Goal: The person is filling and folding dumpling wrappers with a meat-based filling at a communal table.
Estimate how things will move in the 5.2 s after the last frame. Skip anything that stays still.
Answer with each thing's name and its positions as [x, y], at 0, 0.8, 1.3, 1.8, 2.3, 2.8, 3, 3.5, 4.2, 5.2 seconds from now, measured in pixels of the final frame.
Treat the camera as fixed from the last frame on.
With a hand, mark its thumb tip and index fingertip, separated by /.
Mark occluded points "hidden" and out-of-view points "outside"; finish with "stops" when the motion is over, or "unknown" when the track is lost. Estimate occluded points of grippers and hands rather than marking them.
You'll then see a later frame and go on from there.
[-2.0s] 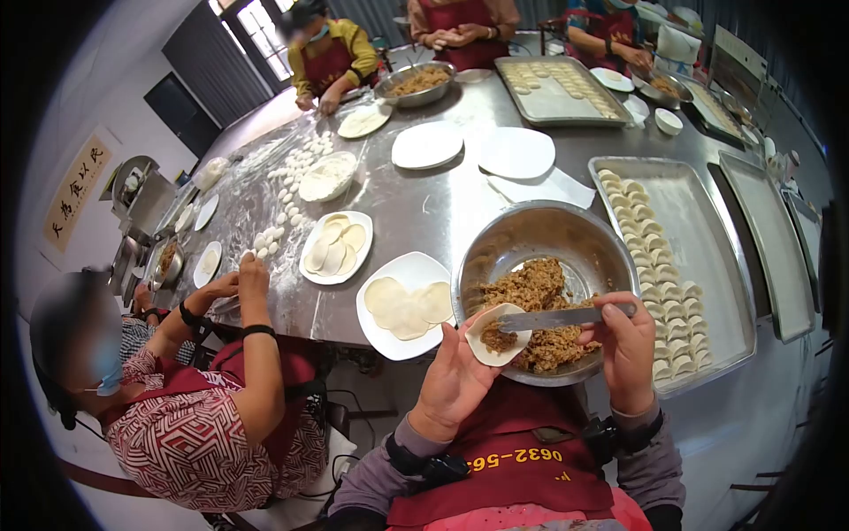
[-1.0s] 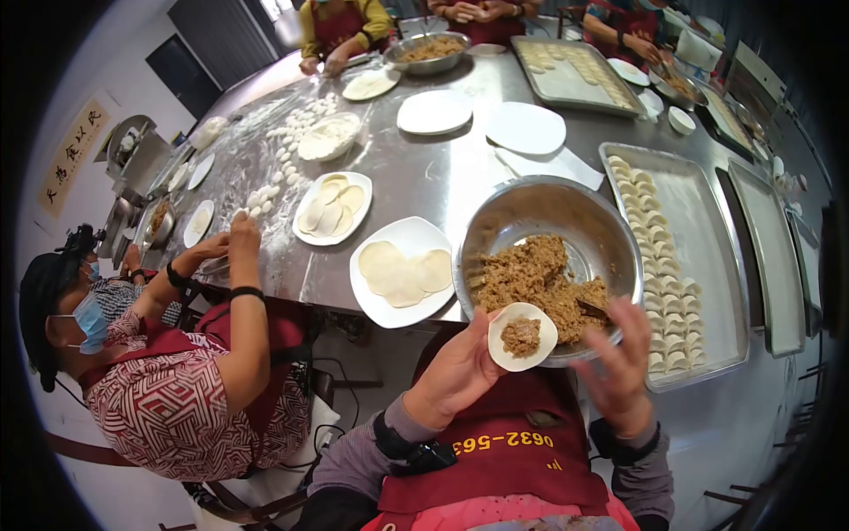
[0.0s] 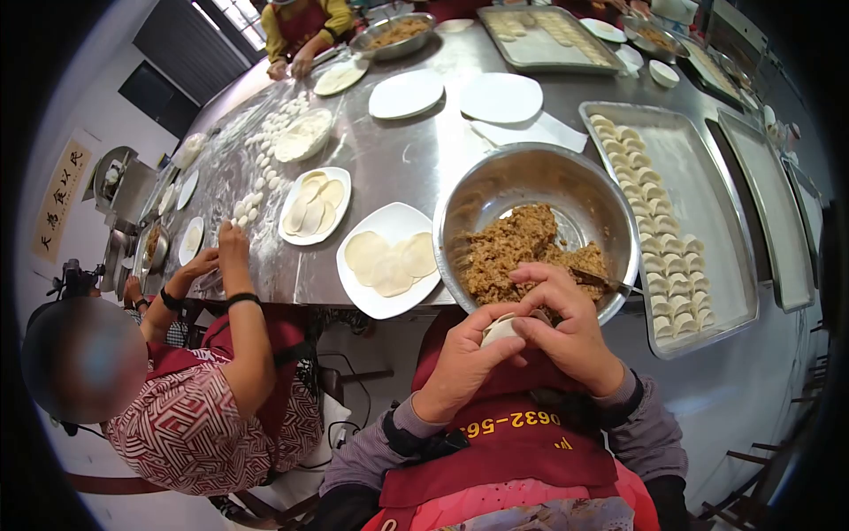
round dumpling wrapper: [505, 333] [511, 318] [519, 324] [520, 332] [517, 335] [518, 328] [519, 333] [518, 329] [519, 322] [525, 337]
left hand: [519, 341]/[522, 310] [511, 332]/[514, 297] [518, 339]/[519, 311] [524, 343]/[525, 315] [524, 346]/[532, 317] [520, 340]/[523, 297] [523, 349]/[533, 315] [518, 339]/[521, 297] [514, 331]/[505, 279] [520, 339]/[533, 306]
right hand: [522, 323]/[526, 314] [535, 333]/[543, 315] [538, 335]/[552, 315] [544, 335]/[548, 318] [538, 343]/[545, 333] [540, 341]/[550, 332] [539, 345]/[550, 340] [540, 337]/[549, 327] [538, 332]/[547, 326] [531, 336]/[538, 329]

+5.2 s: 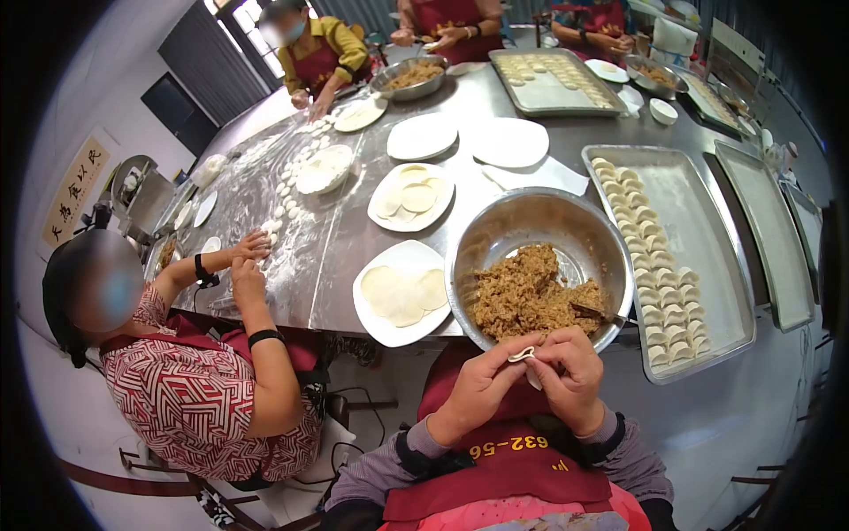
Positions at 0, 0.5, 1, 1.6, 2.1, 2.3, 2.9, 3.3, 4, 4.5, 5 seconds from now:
round dumpling wrapper: [525, 361] [524, 355] [526, 371] [518, 372] [521, 381] [531, 369] [534, 355] [540, 356] [547, 356] [536, 364] [531, 367]
left hand: [521, 363]/[533, 334] [518, 352]/[517, 314] [516, 379]/[528, 345] [516, 377]/[518, 322] [522, 378]/[511, 321] [525, 378]/[528, 339] [537, 375]/[531, 338] [536, 372]/[539, 330] [517, 347]/[542, 331] [509, 342]/[543, 335] [501, 337]/[542, 336]
right hand: [531, 360]/[537, 353] [530, 357]/[533, 344] [525, 368]/[533, 349] [521, 366]/[525, 347] [518, 372]/[510, 363] [523, 371]/[517, 356] [537, 361]/[535, 341] [544, 359]/[545, 330] [557, 352]/[559, 323] [545, 357]/[544, 335] [537, 362]/[528, 345]

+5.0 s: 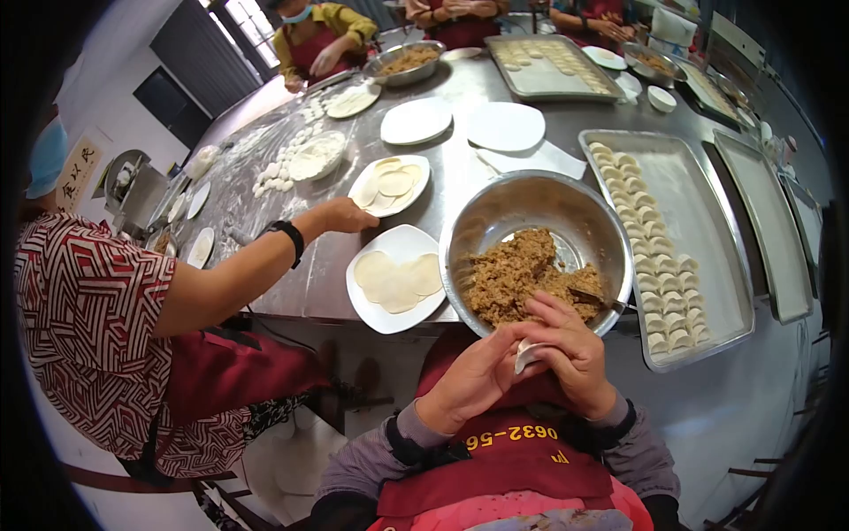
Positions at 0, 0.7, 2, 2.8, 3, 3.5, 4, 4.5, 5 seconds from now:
round dumpling wrapper: [529, 354] [521, 359] [562, 342] [569, 337] [595, 329] [700, 237] [684, 245] [679, 243] hidden
left hand: [498, 323]/[541, 322] [515, 327]/[549, 334] [542, 311]/[573, 309] [541, 296]/[571, 289] [557, 286]/[575, 282] [403, 272]/[441, 248] [402, 251]/[426, 234] [399, 253]/[417, 242] [379, 272]/[394, 260]
right hand: [536, 349]/[526, 331] [528, 372]/[525, 365] [569, 341]/[566, 324] [566, 350]/[563, 310] [603, 339]/[591, 302] [697, 240]/[695, 232] [688, 247]/[686, 235] stops

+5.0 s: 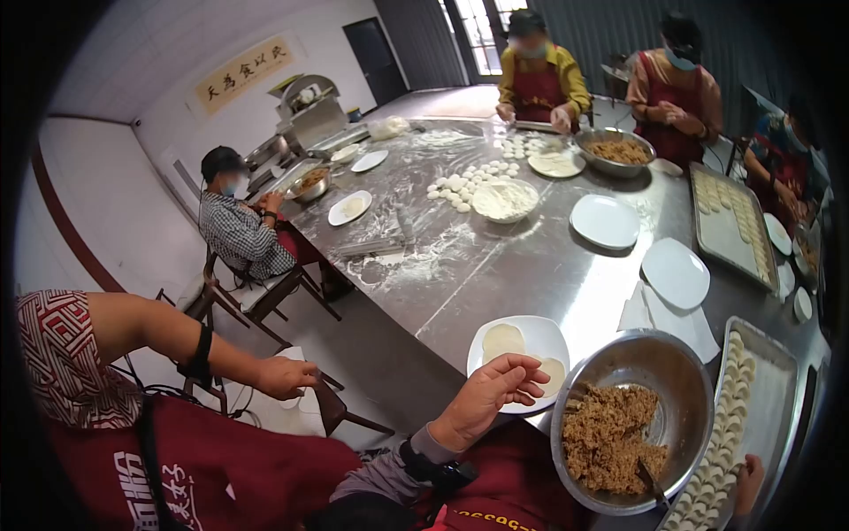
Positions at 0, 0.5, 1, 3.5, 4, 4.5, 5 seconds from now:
left hand: [519, 370]/[536, 364] [454, 340]/[466, 335] [437, 340]/[443, 332] unknown
right hand: [743, 471]/[746, 461] [757, 468]/[765, 446] [675, 502]/[681, 486] unknown

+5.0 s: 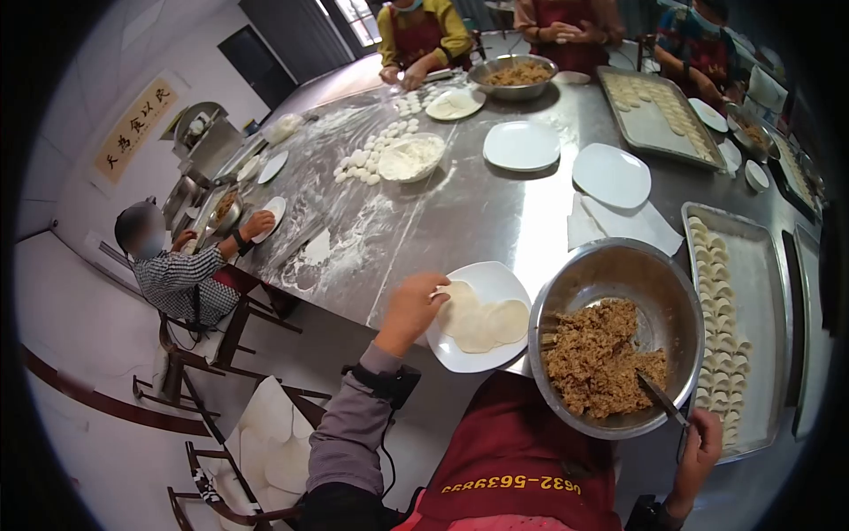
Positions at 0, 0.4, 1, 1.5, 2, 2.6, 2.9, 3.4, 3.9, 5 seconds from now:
flat metal filling spatula: [665, 402] [657, 404] [670, 390] [678, 363] [665, 367] [629, 387] [606, 394] [635, 384] [668, 396] [667, 399]
round dumpling wrapper: [504, 323] [504, 323] [495, 331] [445, 326] [488, 338] [609, 364] [600, 364] [592, 369] [574, 380] [593, 423]
left hand: [445, 297]/[444, 285] [509, 306]/[513, 294] [498, 310]/[497, 304] [431, 327]/[440, 314] [466, 338]/[480, 317] [572, 347]/[609, 339] [559, 346]/[601, 338] [551, 354]/[591, 341] [543, 364]/[575, 355] [594, 435]/[608, 404]
right hand: [692, 429]/[695, 416] [667, 421]/[669, 412] [686, 400]/[690, 393] [691, 366]/[692, 361] [690, 363]/[683, 359] [642, 446]/[646, 436] [616, 455]/[616, 440] [683, 395]/[675, 383] [687, 408]/[689, 398] [608, 422]/[617, 416]

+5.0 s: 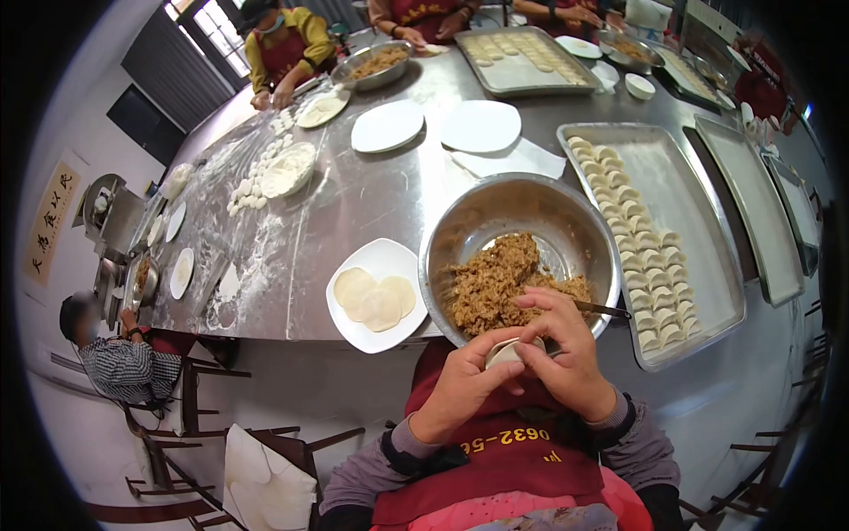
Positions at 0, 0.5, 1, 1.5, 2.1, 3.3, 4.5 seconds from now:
left hand: [518, 365]/[523, 330] [499, 364]/[499, 323] [507, 364]/[510, 331] [516, 363]/[520, 336] [518, 369]/[526, 344] [512, 359]/[511, 315] [511, 361]/[521, 332]
right hand: [525, 347]/[530, 337] [525, 360]/[528, 344] [526, 360]/[537, 343] [537, 356]/[543, 344] [532, 364]/[539, 358] [532, 355]/[538, 347] [526, 359]/[534, 352]

